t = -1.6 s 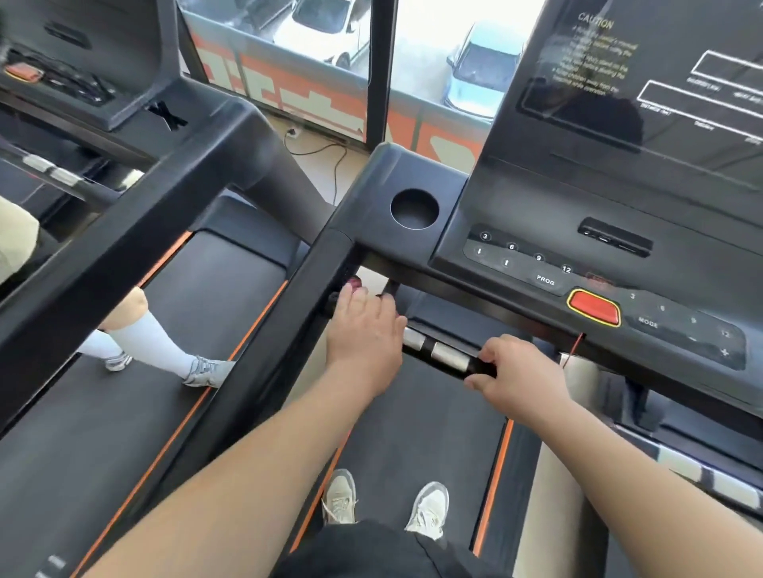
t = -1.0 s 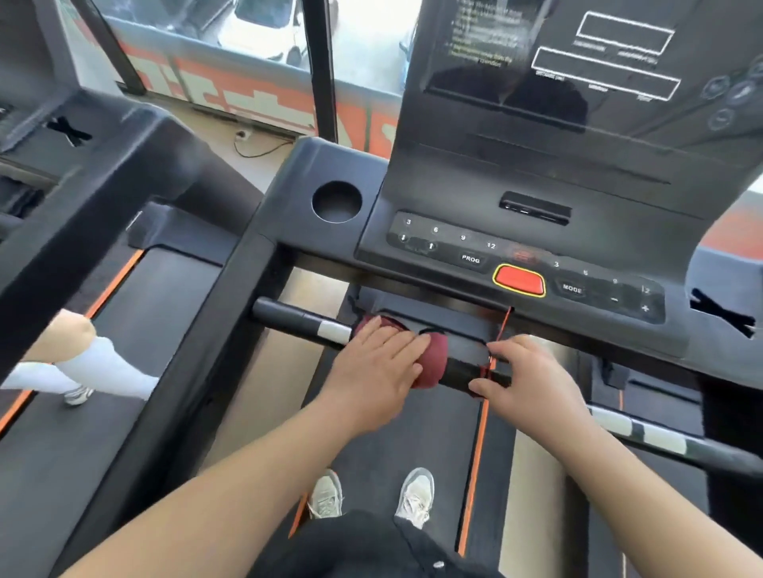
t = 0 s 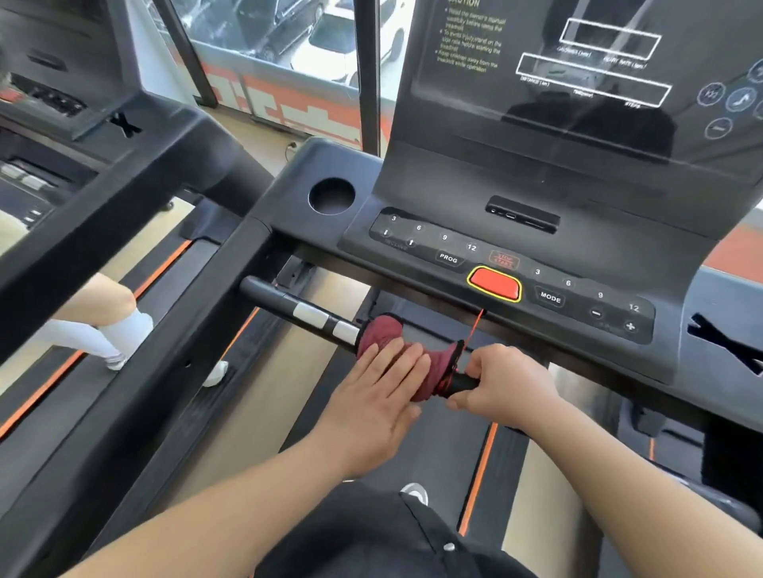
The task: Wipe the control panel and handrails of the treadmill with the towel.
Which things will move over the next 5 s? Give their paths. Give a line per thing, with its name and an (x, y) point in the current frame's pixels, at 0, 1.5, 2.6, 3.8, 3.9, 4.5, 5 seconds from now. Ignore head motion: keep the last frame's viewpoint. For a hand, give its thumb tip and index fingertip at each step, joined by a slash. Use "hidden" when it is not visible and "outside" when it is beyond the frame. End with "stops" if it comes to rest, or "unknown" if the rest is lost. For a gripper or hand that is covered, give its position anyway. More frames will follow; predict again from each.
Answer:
dark red and gray towel: (408, 355) (410, 395) (289, 301) (246, 271) (252, 273) (283, 285) (284, 284)
left hand: (412, 405)/(419, 359) (456, 346)/(427, 355) (287, 318)/(294, 295) (284, 299)/(269, 294) (287, 291)/(277, 295) (281, 323)/(290, 300) (284, 322)/(294, 302)
right hand: (448, 399)/(476, 380) (447, 398)/(470, 382) (330, 333)/(348, 329) (291, 306)/(309, 306) (290, 302)/(308, 306) (291, 310)/(309, 310) (288, 315)/(309, 315)

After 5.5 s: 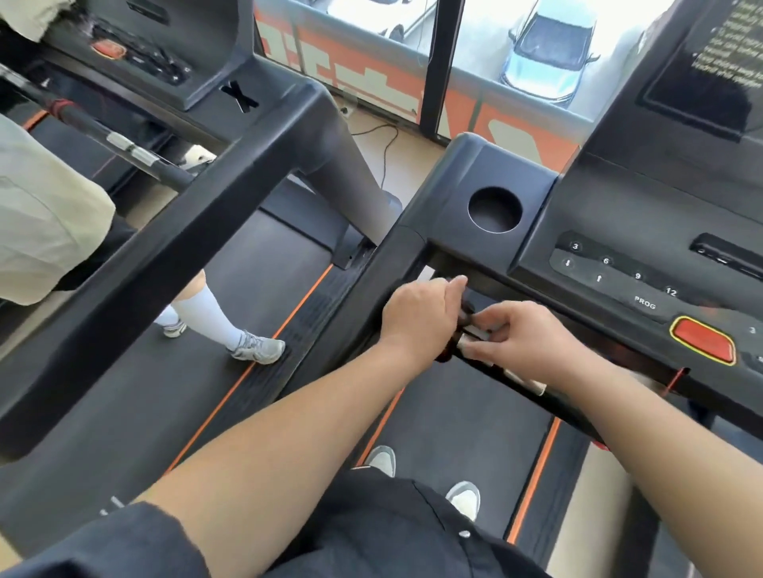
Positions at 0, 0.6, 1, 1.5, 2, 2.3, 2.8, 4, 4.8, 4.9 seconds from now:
dark red and gray towel: (451, 331) (399, 273) (377, 314) (337, 347) (339, 355) (290, 450) (206, 550) (362, 339) outside outside
left hand: (452, 288)/(441, 306) (405, 277)/(391, 236) (385, 339)/(381, 280) (356, 370)/(348, 312) (345, 363)/(318, 320) (285, 474)/(268, 416) outside/(189, 525) (234, 451)/(235, 411) outside outside
right hand: (462, 347)/(474, 336) (440, 285)/(427, 284) (432, 298)/(421, 295) (418, 326)/(406, 323) (389, 446)/(377, 443) (320, 501)/(308, 495) (241, 540)/(236, 557) (364, 336)/(378, 337) outside outside/(238, 574)

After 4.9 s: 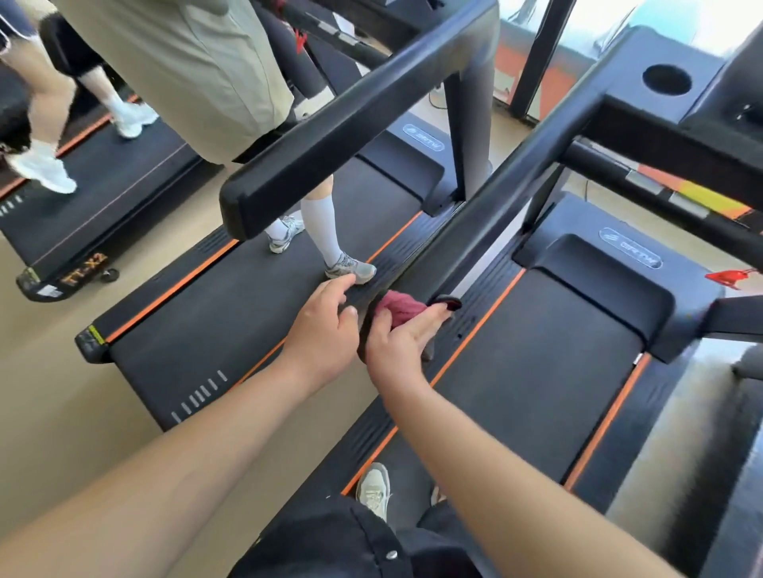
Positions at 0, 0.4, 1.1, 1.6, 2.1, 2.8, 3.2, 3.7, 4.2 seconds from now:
dark red and gray towel: (403, 311) (450, 264) (667, 248) outside (751, 230) outside outside outside outside
left hand: (347, 307)/(352, 276) (358, 315)/(370, 294) (651, 236)/(654, 233) outside outside/(760, 249) outside outside outside outside
right hand: (387, 310)/(444, 305) (440, 267)/(476, 268) (678, 206)/(661, 224) outside outside outside outside outside outside

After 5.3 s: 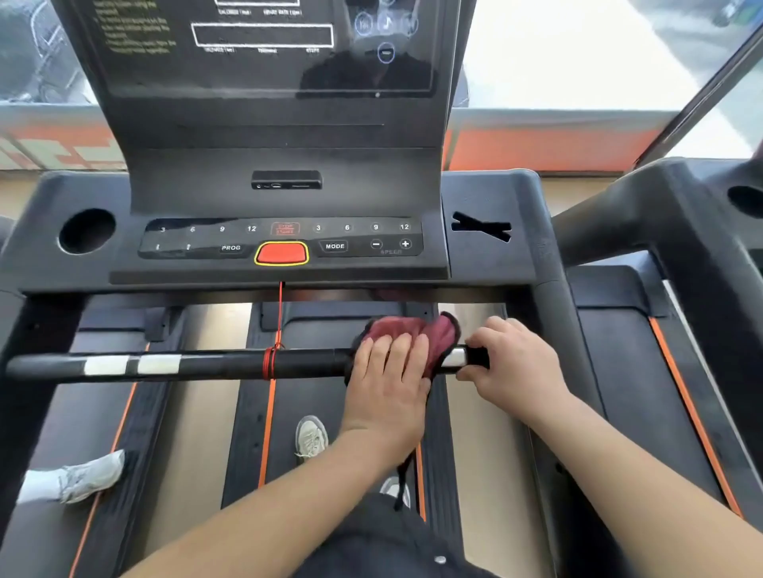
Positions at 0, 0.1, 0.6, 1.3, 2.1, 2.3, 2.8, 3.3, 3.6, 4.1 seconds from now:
dark red and gray towel: (408, 341) (403, 332) (430, 329) (511, 396) (517, 363) (504, 343) (510, 339) (507, 336) (502, 372) (497, 350)
left hand: (417, 384)/(410, 360) (425, 363)/(420, 347) (448, 365)/(445, 335) (523, 358)/(512, 328) (523, 328)/(515, 336) (519, 386)/(503, 349) (531, 387)/(505, 341) (516, 375)/(502, 345) (504, 327)/(486, 335) (510, 415)/(509, 371)
right hand: (458, 374)/(468, 349) (457, 374)/(468, 349) (466, 368)/(475, 350) (557, 340)/(583, 368) (558, 340)/(587, 364) stops

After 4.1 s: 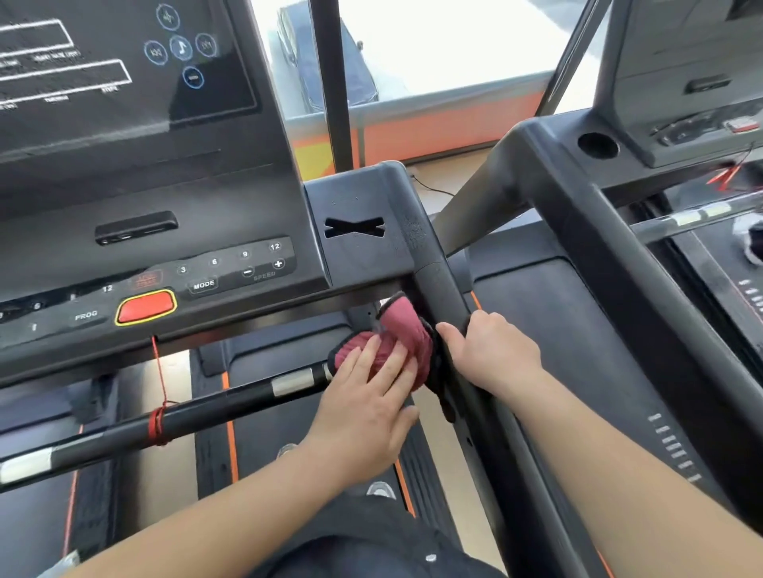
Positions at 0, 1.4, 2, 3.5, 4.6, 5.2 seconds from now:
dark red and gray towel: (391, 346) (318, 210) (365, 176) (371, 226) (415, 248) (436, 300)
left hand: (413, 407)/(408, 362) (308, 206)/(334, 226) (392, 193)/(381, 160) (389, 246)/(385, 212) (435, 278)/(450, 245) (470, 285)/(456, 293)
right hand: (443, 320)/(476, 330) (415, 273)/(448, 261) (408, 266)/(437, 240) (427, 264)/(435, 246) (472, 344)/(498, 325) (481, 448)/(516, 420)

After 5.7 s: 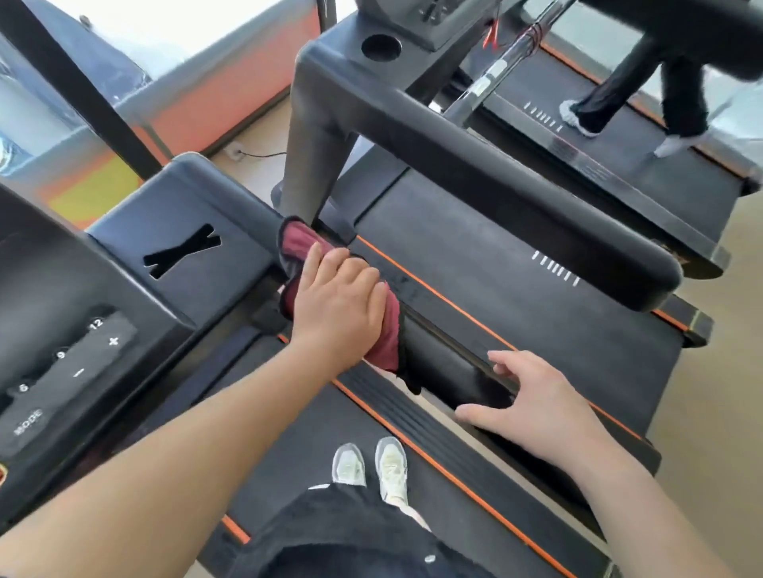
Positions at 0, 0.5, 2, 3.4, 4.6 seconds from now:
dark red and gray towel: (343, 298) (420, 347) (579, 478) (438, 370) (525, 448)
left hand: (375, 287)/(369, 287) (459, 362)/(454, 342) (646, 491)/(618, 472) (376, 410)/(385, 404) (521, 476)/(510, 438)
right hand: (455, 411)/(482, 350) (541, 493)/(558, 428) (722, 504)/(687, 488) (395, 355)/(426, 311) (522, 434)/(498, 392)

